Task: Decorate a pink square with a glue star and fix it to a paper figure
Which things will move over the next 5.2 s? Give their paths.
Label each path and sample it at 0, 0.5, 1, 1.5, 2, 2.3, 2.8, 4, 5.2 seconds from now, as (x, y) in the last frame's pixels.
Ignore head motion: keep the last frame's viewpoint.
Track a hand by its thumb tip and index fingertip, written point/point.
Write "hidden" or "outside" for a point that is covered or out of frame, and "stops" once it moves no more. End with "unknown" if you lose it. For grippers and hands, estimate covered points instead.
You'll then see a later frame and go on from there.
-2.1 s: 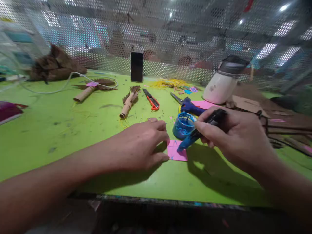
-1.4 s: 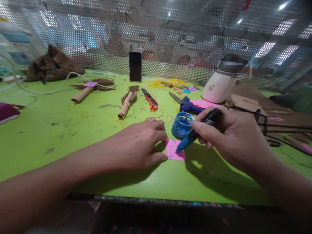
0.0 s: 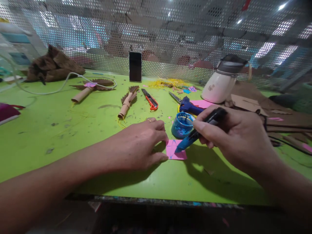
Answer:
black pen with blue-coated tip: (200, 131) (194, 136) (200, 129) (202, 126) (201, 126) (201, 126) (201, 126) (193, 130) (191, 132)
right hand: (195, 124)/(201, 133) (190, 130)/(193, 138) (195, 123)/(201, 133) (197, 119)/(209, 133) (198, 119)/(208, 131) (197, 120)/(208, 131) (197, 121)/(205, 130) (189, 129)/(191, 134) (188, 132)/(190, 136)

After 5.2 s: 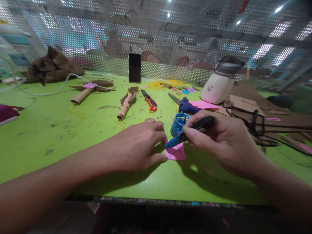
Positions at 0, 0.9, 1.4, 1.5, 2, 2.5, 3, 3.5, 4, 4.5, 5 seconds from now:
black pen with blue-coated tip: (190, 133) (193, 133) (194, 134) (195, 134) (199, 135) (201, 136) (208, 129) (199, 132) (192, 133) (190, 133) (196, 135)
right hand: (186, 132)/(188, 137) (190, 130)/(192, 137) (192, 132)/(192, 137) (192, 132)/(193, 137) (196, 130)/(197, 138) (197, 132)/(199, 140) (203, 122)/(209, 133) (194, 128)/(196, 134) (188, 131)/(190, 136) (188, 133)/(188, 137) (193, 133)/(194, 138)

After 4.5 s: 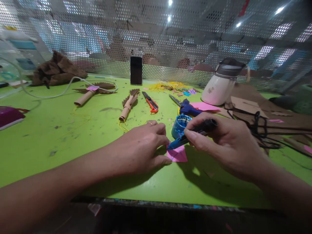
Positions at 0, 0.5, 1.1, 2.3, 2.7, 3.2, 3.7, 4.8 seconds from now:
black pen with blue-coated tip: (191, 135) (197, 137) (203, 138) (201, 136) (201, 136) (202, 137) (202, 137) (222, 120)
left hand: (172, 159)/(166, 154) (173, 160)/(168, 154) (171, 159)/(167, 153) (172, 163)/(169, 149) (174, 163)/(171, 149) (175, 163)/(172, 153) (173, 163)/(171, 154) unknown
right hand: (189, 134)/(189, 138) (194, 134)/(195, 140) (199, 134)/(201, 141) (196, 133)/(198, 138) (196, 133)/(198, 138) (196, 135)/(198, 139) (197, 135)/(199, 140) (216, 111)/(218, 117)

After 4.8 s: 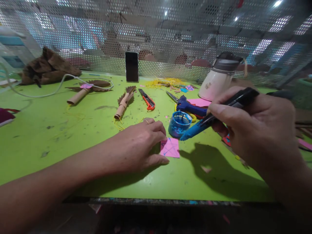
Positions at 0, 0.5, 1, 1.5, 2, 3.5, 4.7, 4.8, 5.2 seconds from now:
black pen with blue-coated tip: (217, 116) (213, 101) (196, 109) (227, 103) (194, 123) (194, 128) (191, 125) (192, 127) (195, 130)
right hand: (211, 107)/(213, 113) (213, 92)/(213, 100) (191, 111)/(191, 113) (222, 95)/(222, 102) (189, 121)/(193, 127) (190, 126)/(193, 134) (188, 124)/(190, 132) (188, 124)/(191, 132) (190, 126)/(194, 135)

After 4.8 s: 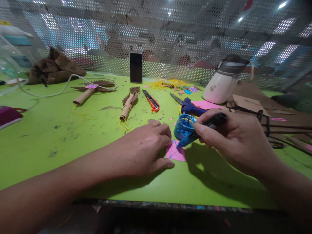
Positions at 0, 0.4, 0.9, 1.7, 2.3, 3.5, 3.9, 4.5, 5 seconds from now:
black pen with blue-coated tip: (201, 130) (204, 134) (205, 135) (207, 133) (209, 135) (252, 105) (212, 113) (205, 115) (233, 118)
right hand: (197, 128)/(199, 136) (198, 129)/(202, 138) (200, 131)/(202, 138) (199, 128)/(203, 137) (205, 129)/(208, 139) (255, 93)/(252, 100) (207, 108)/(209, 114) (198, 115)/(201, 118) (225, 108)/(227, 116)

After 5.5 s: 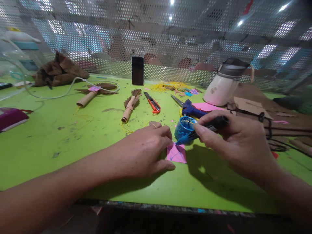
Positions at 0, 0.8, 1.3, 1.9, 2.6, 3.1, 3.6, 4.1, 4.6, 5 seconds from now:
black pen with blue-coated tip: (201, 130) (200, 130) (198, 130) (201, 130) (198, 130) (200, 132) (198, 131) (199, 134) (198, 139) (198, 132)
left hand: (176, 167)/(173, 157) (176, 166)/(172, 157) (176, 167)/(170, 158) (175, 167)/(168, 158) (176, 166)/(171, 157) (172, 160)/(170, 157) unknown
right hand: (197, 129)/(202, 134) (196, 130)/(199, 134) (195, 130)/(197, 134) (197, 128)/(200, 133) (194, 129)/(198, 133) (195, 129)/(199, 134) (195, 131)/(198, 135) (195, 133)/(197, 137) (195, 136)/(197, 141) (195, 131)/(197, 136)

